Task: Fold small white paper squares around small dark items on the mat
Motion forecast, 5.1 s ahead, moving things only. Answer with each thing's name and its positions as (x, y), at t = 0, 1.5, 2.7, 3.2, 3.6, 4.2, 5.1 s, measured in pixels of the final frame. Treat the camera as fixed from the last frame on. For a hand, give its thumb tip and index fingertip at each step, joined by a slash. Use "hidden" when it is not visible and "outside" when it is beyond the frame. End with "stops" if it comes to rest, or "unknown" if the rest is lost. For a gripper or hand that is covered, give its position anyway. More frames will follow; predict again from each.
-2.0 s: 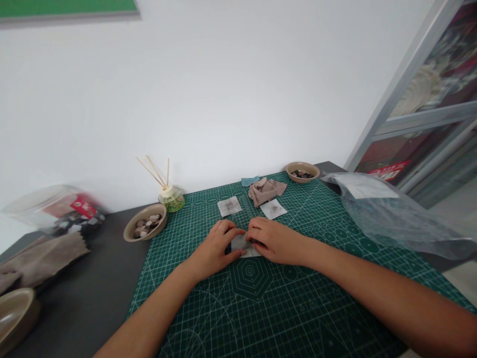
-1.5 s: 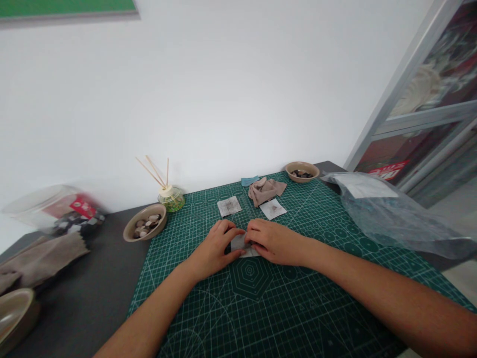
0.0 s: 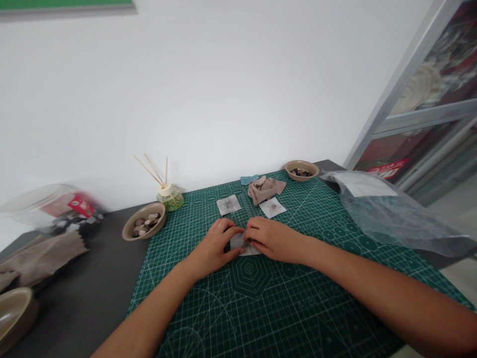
left hand: (241, 249)/(246, 235) (240, 247)/(246, 235) (241, 247)/(245, 235) (241, 247)/(245, 236) (240, 247)/(244, 237) (241, 248)/(246, 236) (219, 220)/(218, 212)
right hand: (252, 243)/(246, 245) (253, 242)/(248, 244) (254, 241)/(246, 241) (251, 241)/(243, 240) (247, 234)/(241, 233) (252, 239)/(246, 239) (250, 238)/(243, 236)

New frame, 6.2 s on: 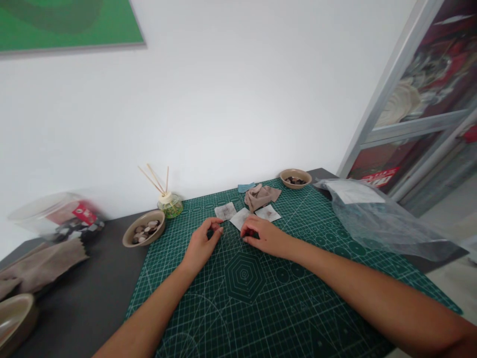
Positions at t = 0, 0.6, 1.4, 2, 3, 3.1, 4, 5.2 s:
small dark stone: (248, 233) (246, 235) (244, 239) (243, 242) stops
pair of thin wooden sticks: (153, 180) (153, 180) (154, 177) (156, 159) (289, 207) (282, 208) (267, 216) (265, 216)
left hand: (221, 228)/(223, 222) (186, 207)/(182, 202) (163, 182)/(163, 186) (164, 161)/(171, 166) (237, 238)/(239, 226) (239, 247)/(242, 230) (240, 247)/(242, 242) (240, 248)/(241, 242)
right hand: (247, 239)/(243, 238) (243, 242)/(236, 244) (243, 244)/(237, 242) (248, 226)/(241, 225) (265, 200)/(255, 212) (264, 201)/(256, 213) (255, 216)/(251, 224) (256, 216)/(253, 220)

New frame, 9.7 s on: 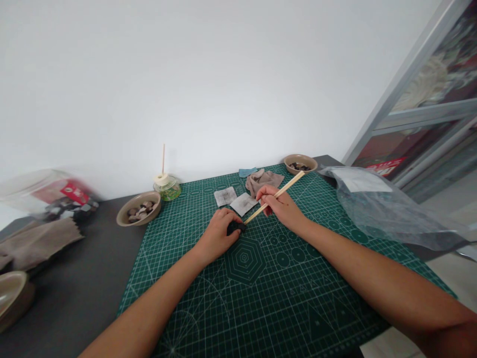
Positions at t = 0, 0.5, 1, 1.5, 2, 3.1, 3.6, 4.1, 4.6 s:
small dark stone: (243, 228) (242, 228) (243, 228) (244, 227) (243, 227) (243, 225) (240, 223) (236, 218) (235, 217)
left hand: (236, 231)/(243, 226) (236, 231)/(242, 227) (237, 231)/(243, 225) (238, 231)/(243, 225) (238, 230)/(242, 226) (238, 227)/(241, 225) (237, 225)/(239, 223) (239, 221)/(240, 217) (240, 221)/(240, 215)
right hand: (263, 199)/(258, 201) (257, 202)/(254, 206) (261, 200)/(258, 203) (265, 199)/(259, 201) (265, 198)/(259, 201) (264, 199)/(260, 203) (266, 194)/(261, 199) (269, 189)/(265, 193) (267, 190)/(263, 192)

